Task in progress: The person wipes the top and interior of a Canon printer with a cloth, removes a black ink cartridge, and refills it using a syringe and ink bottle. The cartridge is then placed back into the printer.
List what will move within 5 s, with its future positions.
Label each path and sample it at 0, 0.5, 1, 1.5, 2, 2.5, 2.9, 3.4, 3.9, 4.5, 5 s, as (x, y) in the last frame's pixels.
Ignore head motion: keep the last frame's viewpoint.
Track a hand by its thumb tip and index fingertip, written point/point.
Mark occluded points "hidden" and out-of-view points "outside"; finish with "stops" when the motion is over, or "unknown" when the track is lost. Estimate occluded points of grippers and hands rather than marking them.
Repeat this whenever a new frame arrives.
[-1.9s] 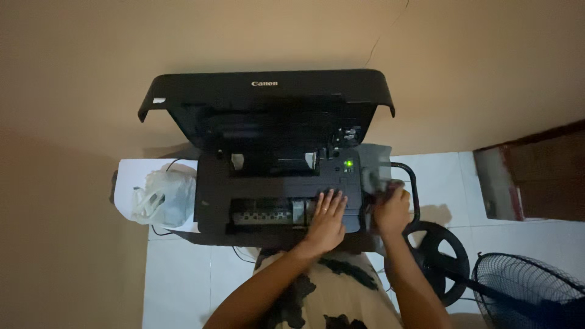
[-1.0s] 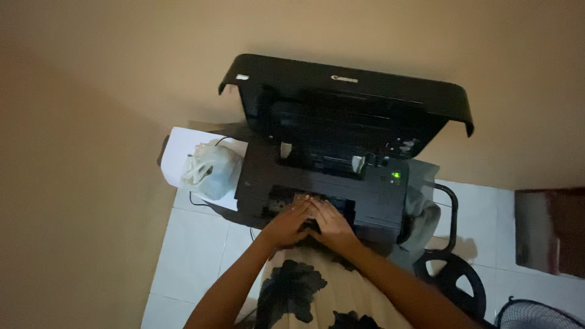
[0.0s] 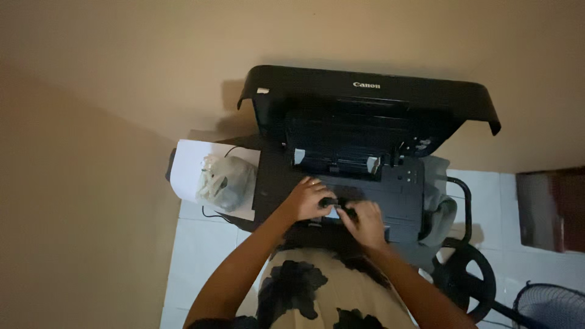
black Canon printer cover: (364, 106) (364, 106) (364, 106) (364, 106) (364, 106) (364, 106) (364, 106) (364, 106) (364, 100) (345, 195) (346, 200)
black ink cartridge: hidden hidden hidden hidden (331, 220) (317, 227) (305, 220) (311, 223) (312, 196) (305, 251) (295, 245)
left hand: (332, 209)/(332, 197) (326, 209)/(319, 218) (313, 215)/(315, 217) (319, 224)/(319, 216) (324, 228)/(327, 209) (320, 239)/(319, 210) (313, 234)/(309, 205) (314, 235)/(316, 207) (319, 207)/(315, 176) (300, 260)/(310, 233) (303, 257)/(298, 228)
right hand: (340, 213)/(348, 206) (329, 220)/(337, 214) (324, 216)/(333, 211) (326, 217)/(348, 206) (326, 227)/(342, 214) (315, 239)/(327, 218) (335, 209)/(334, 204) (328, 221)/(325, 214) (322, 93)/(337, 53) (313, 227)/(313, 197) (319, 222)/(300, 206)

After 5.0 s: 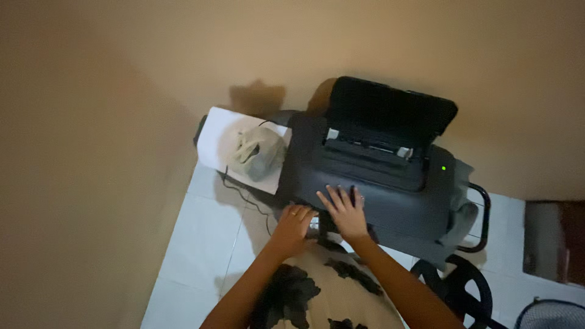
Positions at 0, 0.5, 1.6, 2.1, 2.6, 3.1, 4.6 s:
black ink cartridge: (314, 225) (232, 193) (209, 133) (188, 114) stops
white plastic bag of ink supplies: (257, 154) (257, 154) (274, 151) (264, 162) (265, 162) (273, 156) (266, 163)
left hand: (316, 242)/(315, 212) (260, 210)/(248, 182) (234, 160)/(233, 136) (241, 171)/(238, 152) (222, 188)/(222, 179) (222, 152)/(237, 129) (232, 147)/(223, 120)
right hand: (335, 211)/(319, 191) (289, 196)/(285, 181) (238, 151)/(237, 142) (264, 164)/(264, 158) (280, 160)/(292, 144) (300, 142)/(296, 134) (263, 124)/(278, 123)

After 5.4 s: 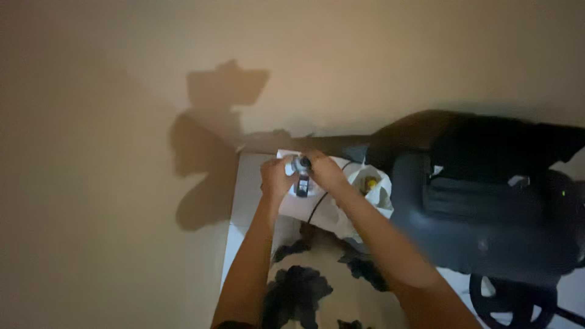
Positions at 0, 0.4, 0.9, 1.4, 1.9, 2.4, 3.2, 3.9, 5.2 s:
white plastic bag of ink supplies: (370, 194) (370, 194) (370, 194) (358, 209) (356, 205) (356, 206) (363, 208) (355, 207) (336, 201)
left hand: (297, 172)/(294, 157) (298, 181)/(292, 159) (296, 179)/(285, 154) (347, 220)/(344, 209) (323, 207)/(331, 180) (322, 206)/(333, 190) (315, 212)/(330, 188) (324, 206)/(327, 180) (360, 230)/(373, 227)
right hand: (310, 171)/(306, 158) (309, 176)/(305, 158) (308, 179)/(305, 155) (378, 220)/(375, 214) (349, 238)/(349, 231) (343, 233)/(349, 225) (325, 210)/(329, 194) (357, 211)/(359, 203) (371, 215)/(360, 195)

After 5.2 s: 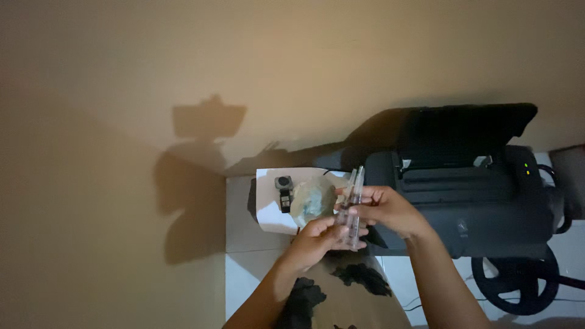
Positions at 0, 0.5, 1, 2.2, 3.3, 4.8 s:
white plastic bag of ink supplies: (316, 202) (316, 202) (329, 205) (340, 202) (342, 193) (334, 197)
clear syringe with needle: (356, 207) (351, 212) (378, 172) (311, 202) hidden hidden
bunch of clear syringes: (345, 210) (336, 206) (317, 216) hidden hidden hidden
left hand: (343, 227)/(356, 222) (336, 234)/(350, 224) (303, 225)/(308, 208) (300, 194)/(314, 195) (304, 200)/(299, 198) (290, 188)/(282, 179)
right hand: (351, 211)/(339, 193) (347, 220)/(337, 187) (368, 182)/(371, 160) (314, 209)/(313, 214) (331, 201)/(335, 185) (282, 180)/(278, 170)

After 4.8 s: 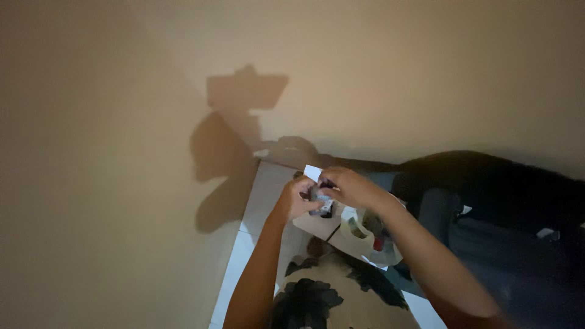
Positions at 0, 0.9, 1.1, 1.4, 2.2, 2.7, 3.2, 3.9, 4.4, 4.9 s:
black ink bottle: (319, 193) (310, 197) (309, 197) (307, 197) (299, 191) (324, 194) (335, 186) (337, 185) stops
small black bottle cap: (326, 186) (321, 189) (324, 187) (329, 183) (341, 193) stops
clear syringe with needle: hidden hidden hidden (332, 172) (362, 173) (364, 220) (380, 230) (383, 231) (386, 230) (390, 233)
left hand: (326, 202)/(319, 192) (321, 202)/(312, 192) (321, 200)/(310, 189) (316, 202)/(305, 191) (304, 198)/(291, 184) (326, 207)/(318, 184) (334, 195)/(327, 176) (337, 193)/(327, 177) (332, 192)/(327, 178) (337, 196)/(331, 181)
right hand: (321, 194)/(320, 182) (320, 197)/(317, 183) (316, 190)/(326, 186) (331, 189)/(332, 174) (360, 157)/(339, 154) (368, 237)/(366, 215) (377, 241)/(388, 231) (382, 243)/(389, 229) (386, 246)/(393, 226) (388, 245)/(399, 229)

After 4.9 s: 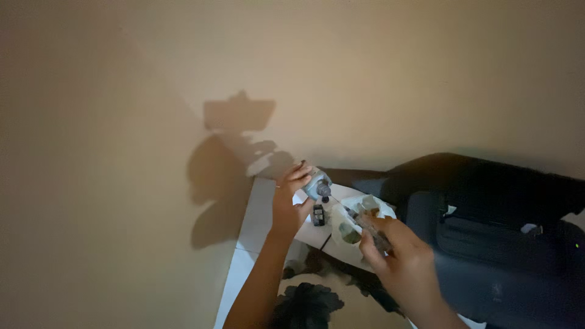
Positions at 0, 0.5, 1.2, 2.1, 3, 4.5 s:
black ink bottle: (314, 183) (314, 177) (304, 161) (304, 140) (300, 142) (296, 143)
clear syringe with needle: (364, 225) (359, 217) (353, 201) (362, 193) (361, 193) (357, 188)
left hand: (317, 195)/(309, 181) (314, 190)/(309, 175) (309, 174)/(307, 168) (307, 158)/(314, 154) (299, 156)/(309, 152) (299, 152)/(306, 147)
right hand: (363, 237)/(372, 220) (366, 235)/(366, 218) (366, 224)/(376, 211) (377, 213)/(381, 204) (371, 211)/(377, 204) (367, 203)/(375, 196)

